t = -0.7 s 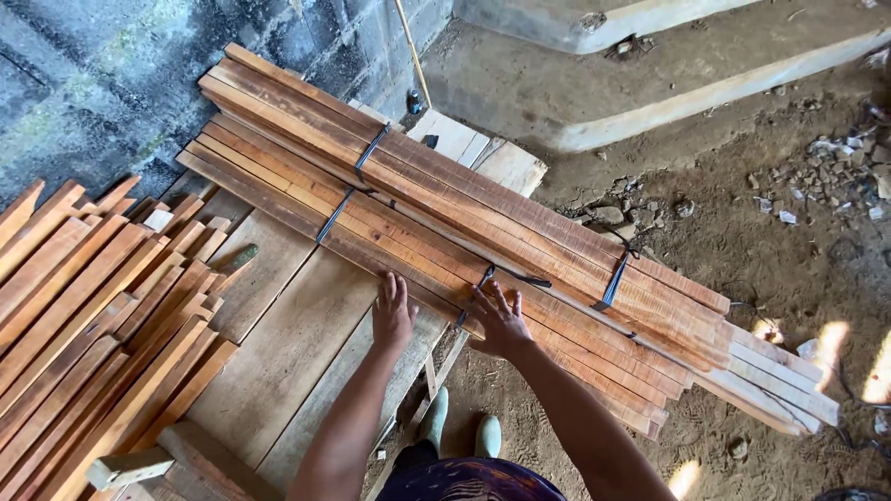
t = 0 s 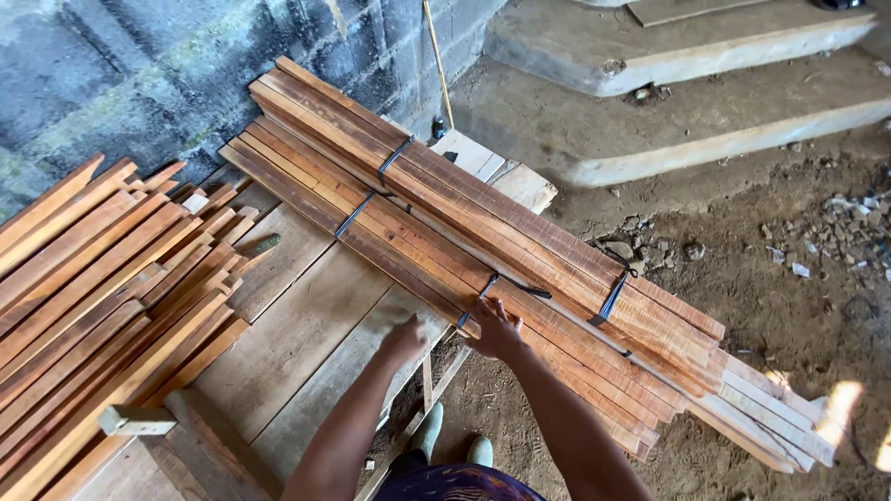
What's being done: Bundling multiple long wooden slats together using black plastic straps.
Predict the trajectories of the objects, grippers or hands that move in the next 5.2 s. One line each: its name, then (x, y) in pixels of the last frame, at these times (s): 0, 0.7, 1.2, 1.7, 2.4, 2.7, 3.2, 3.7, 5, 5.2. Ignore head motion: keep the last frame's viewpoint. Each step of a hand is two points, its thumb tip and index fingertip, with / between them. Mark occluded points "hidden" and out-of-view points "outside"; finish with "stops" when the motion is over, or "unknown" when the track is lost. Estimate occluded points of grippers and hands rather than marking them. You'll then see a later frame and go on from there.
left hand: (424, 341)/(423, 321) (358, 392)/(342, 356) outside outside outside outside outside outside outside outside
right hand: (462, 342)/(467, 303) (434, 362)/(442, 312) outside/(310, 435) outside outside outside outside/(105, 468) outside/(213, 457) outside/(188, 464) outside/(156, 494)

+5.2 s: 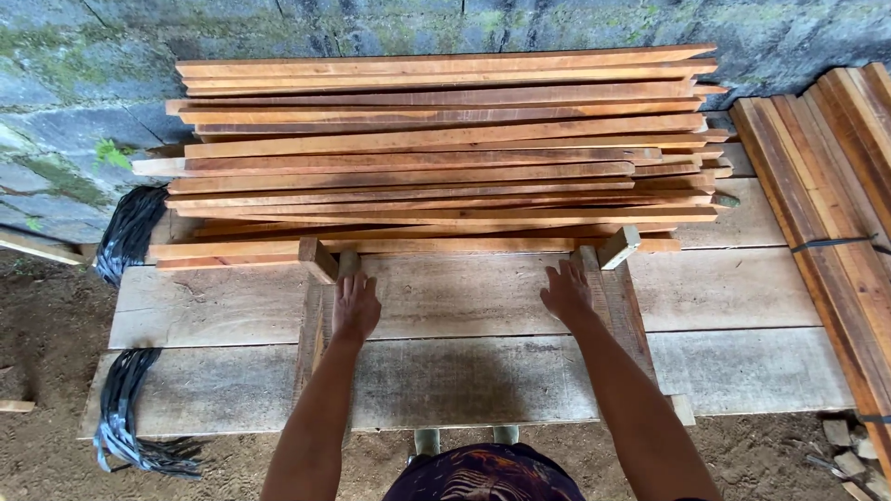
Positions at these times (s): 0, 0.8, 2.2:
long wooden slats: (448, 214) (448, 214) (429, 209)
left hand: (371, 297)/(372, 283) (375, 259)/(371, 240) (379, 213)/(369, 197)
right hand: (544, 291)/(549, 269) (528, 257)/(531, 234) (560, 218)/(564, 194)

